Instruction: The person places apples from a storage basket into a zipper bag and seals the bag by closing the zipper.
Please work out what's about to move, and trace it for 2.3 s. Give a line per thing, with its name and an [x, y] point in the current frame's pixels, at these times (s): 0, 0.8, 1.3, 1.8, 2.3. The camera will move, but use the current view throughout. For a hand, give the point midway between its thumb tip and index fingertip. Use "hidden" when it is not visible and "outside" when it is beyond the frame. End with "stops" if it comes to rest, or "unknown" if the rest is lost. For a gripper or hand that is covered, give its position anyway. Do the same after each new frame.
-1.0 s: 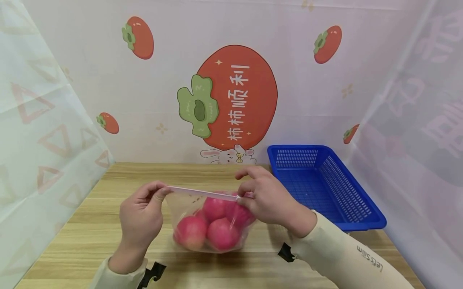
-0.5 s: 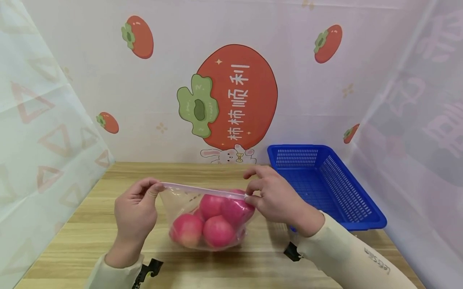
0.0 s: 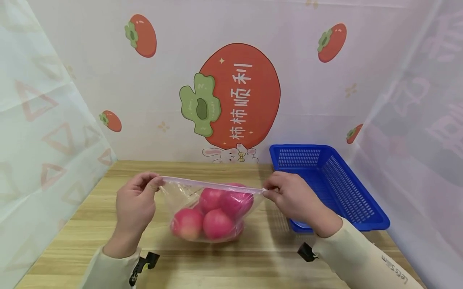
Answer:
clear zipper bag of apples: [210, 212] [224, 210] [225, 211] [228, 212] [226, 206]
left hand: [161, 178] [179, 221] [211, 228] [218, 241] [218, 246]
right hand: [264, 194] [271, 232] [251, 235] [257, 251] [256, 251]

